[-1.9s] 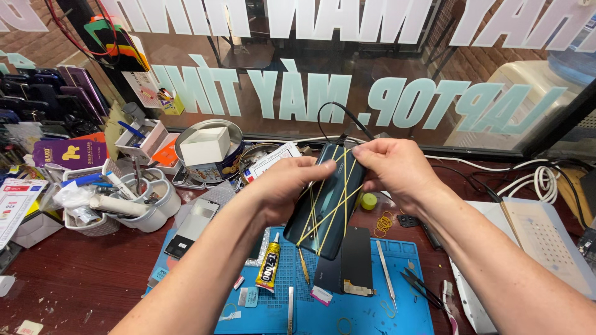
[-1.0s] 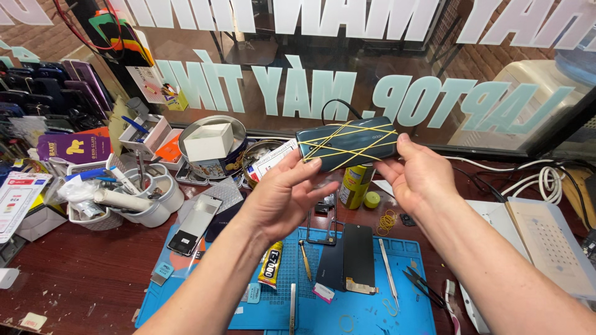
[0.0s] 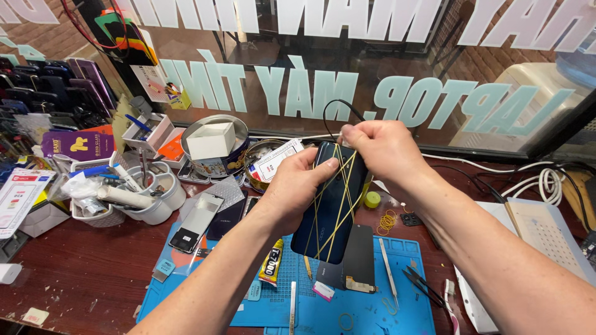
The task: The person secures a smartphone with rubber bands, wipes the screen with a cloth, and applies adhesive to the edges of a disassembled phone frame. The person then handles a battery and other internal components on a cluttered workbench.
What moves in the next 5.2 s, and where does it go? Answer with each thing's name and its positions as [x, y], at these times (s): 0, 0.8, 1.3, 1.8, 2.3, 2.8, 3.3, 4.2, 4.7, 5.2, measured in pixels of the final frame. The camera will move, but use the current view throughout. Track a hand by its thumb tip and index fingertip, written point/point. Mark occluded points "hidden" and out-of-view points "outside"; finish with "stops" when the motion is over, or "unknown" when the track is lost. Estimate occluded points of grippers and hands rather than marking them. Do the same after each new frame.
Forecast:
dark smartphone wrapped in yellow rubber bands: [329, 203] [328, 201] [330, 198] [329, 200] [318, 193] [316, 175] [310, 162] [301, 143] [326, 154] [329, 169]
small crumpled white cloth: [343, 138] [347, 141] [362, 136] [356, 143] [352, 142] [346, 140] [329, 166] [342, 186] [354, 167] [367, 147]
left hand: [336, 159]/[343, 162] [333, 159]/[340, 163] [327, 154]/[338, 157] [327, 155]/[335, 160] [318, 153]/[330, 165] [315, 141]/[329, 144] [296, 130]/[308, 134] [260, 121]/[318, 133] [306, 136]/[338, 144] [322, 155]/[336, 159]
right hand: [344, 128]/[341, 143] [350, 139]/[349, 149] [363, 126]/[353, 147] [358, 136]/[349, 149] [341, 153]/[338, 150] [348, 138]/[341, 135] [336, 172]/[331, 169] [343, 181]/[340, 178] [317, 178]/[317, 174] [376, 136]/[369, 138]

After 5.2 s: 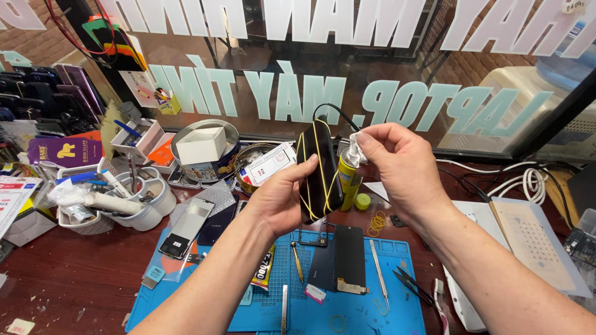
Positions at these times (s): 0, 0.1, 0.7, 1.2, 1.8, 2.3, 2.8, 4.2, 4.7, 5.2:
dark smartphone wrapped in yellow rubber bands: [319, 171] [317, 173] [312, 174] [304, 175] [292, 162] [292, 166] [310, 184] [263, 220] [67, 275] [68, 255]
small crumpled white cloth: [355, 149] [355, 151] [341, 149] [334, 150] [312, 183] [304, 198] [300, 170] [327, 180] [238, 218] [221, 215]
left hand: [311, 157]/[326, 161] [313, 157]/[329, 161] [314, 159]/[325, 158] [306, 156]/[320, 160] [288, 144]/[303, 146] [267, 146]/[308, 147] [299, 149]/[327, 161] [266, 203]/[288, 208] [49, 255]/[110, 252] [71, 235]/[118, 234]
right hand: [362, 137]/[357, 140] [363, 137]/[357, 140] [340, 144]/[339, 141] [337, 140]/[335, 141] [318, 184]/[314, 182] [308, 197]/[308, 188] [307, 170]/[307, 165] [326, 171]/[322, 175] [223, 210]/[223, 214] [198, 204]/[199, 208]

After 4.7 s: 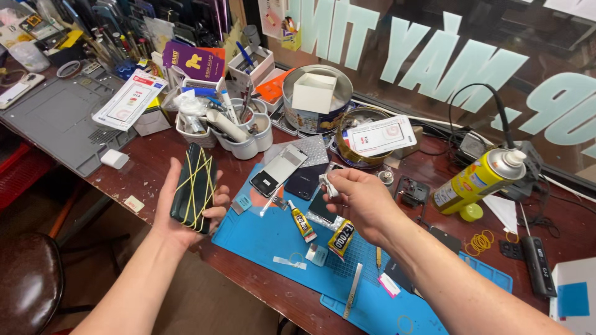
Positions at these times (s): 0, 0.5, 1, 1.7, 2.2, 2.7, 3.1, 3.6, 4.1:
dark smartphone wrapped in yellow rubber bands: [194, 188] [195, 169] [198, 168] [194, 185] [194, 185] hidden hidden hidden hidden
small crumpled white cloth: [329, 184] [315, 176] [349, 187] [426, 258] [542, 327] [512, 305] [491, 289] stops
white cotton swab: [270, 202] [270, 202] [270, 202] hidden hidden outside outside outside outside
left hand: [176, 160]/[218, 175] [193, 148]/[225, 160] [211, 184]/[190, 170] [308, 168]/[308, 161] [518, 285]/[508, 280] outside outside outside outside
right hand: [331, 176]/[328, 179] [307, 160]/[305, 164] [343, 173]/[342, 177] [434, 250]/[438, 250] outside outside outside outside outside

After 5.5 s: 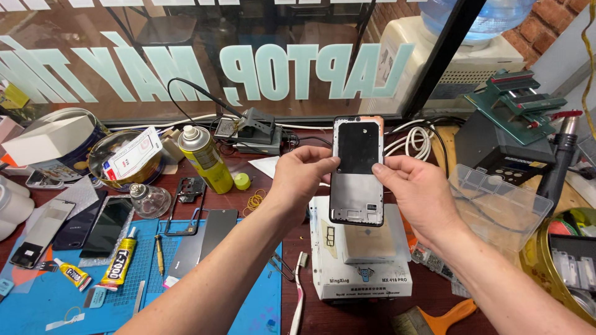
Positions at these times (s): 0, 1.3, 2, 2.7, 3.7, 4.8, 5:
black and silver disassembled phone frame: [358, 170] [358, 199] [355, 195] [372, 201] stops
white-backed phone display panel: [43, 233] [43, 233] [43, 233] [43, 233] [0, 233] [130, 214] [217, 220]
left hand: [338, 160]/[335, 158] [297, 231]/[293, 232] [274, 247]/[268, 247] [212, 247]/[209, 249] [40, 252]/[26, 255] [92, 216]/[104, 213] [63, 247]/[67, 243]
right hand: [377, 167]/[369, 166] [348, 219]/[369, 203] [336, 221]/[360, 189] [241, 246]/[244, 242] [103, 250]/[111, 248] [151, 217]/[154, 218] [231, 218]/[228, 222]

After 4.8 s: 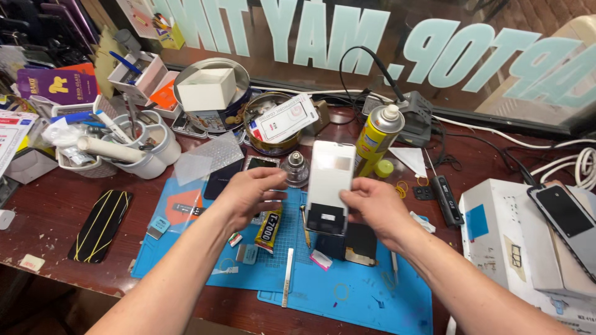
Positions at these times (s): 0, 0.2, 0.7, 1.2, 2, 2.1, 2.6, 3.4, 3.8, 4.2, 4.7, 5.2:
black and silver disassembled phone frame: [571, 228] [571, 228] [571, 228] [571, 228] [571, 228] [571, 228] [571, 228] [571, 228] [571, 228] [571, 228] [571, 228] [583, 241]
white-backed phone display panel: [330, 187] [390, 210] [401, 225] [394, 226] [450, 246] stops
small yellow glue tube: [234, 238] [234, 238] [234, 238] [222, 233] [398, 180] [433, 188] outside outside outside outside outside outside
left hand: [280, 178]/[282, 176] [221, 197]/[222, 194] [194, 219]/[190, 220] [213, 214]/[205, 224] [371, 168]/[375, 177] [406, 179]/[409, 186] outside outside [530, 244]/[519, 245] [549, 257]/[529, 248] [559, 236]/[547, 240] outside/[590, 234]
right hand: [342, 194]/[339, 194] [401, 211]/[393, 213] [414, 223]/[410, 220] [405, 216]/[408, 208] [413, 184]/[400, 171] [453, 188]/[439, 179] outside outside outside outside outside outside

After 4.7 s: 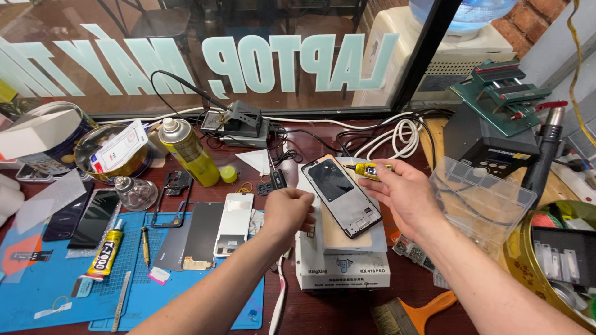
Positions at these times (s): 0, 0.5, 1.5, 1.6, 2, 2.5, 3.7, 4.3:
black and silver disassembled phone frame: [342, 195] [344, 195] [328, 207] [329, 207] [327, 205] [327, 205] [334, 207] [342, 211]
small yellow glue tube: [370, 170] [371, 169] [356, 169] [355, 168] [358, 169] [356, 169] [364, 172] [365, 178]
left hand: [312, 195]/[313, 200] [331, 187]/[324, 188] [313, 194]/[306, 190] [313, 193]/[307, 191] [312, 192]/[310, 192] [312, 191]/[308, 190] [319, 191]/[311, 190] [331, 195]/[318, 192]
right hand: [381, 167]/[371, 165] [380, 165]/[372, 162] [353, 166]/[352, 162] [353, 167]/[352, 162] [354, 166]/[352, 163] [352, 165]/[351, 164] [361, 171]/[361, 170] [364, 178]/[369, 178]

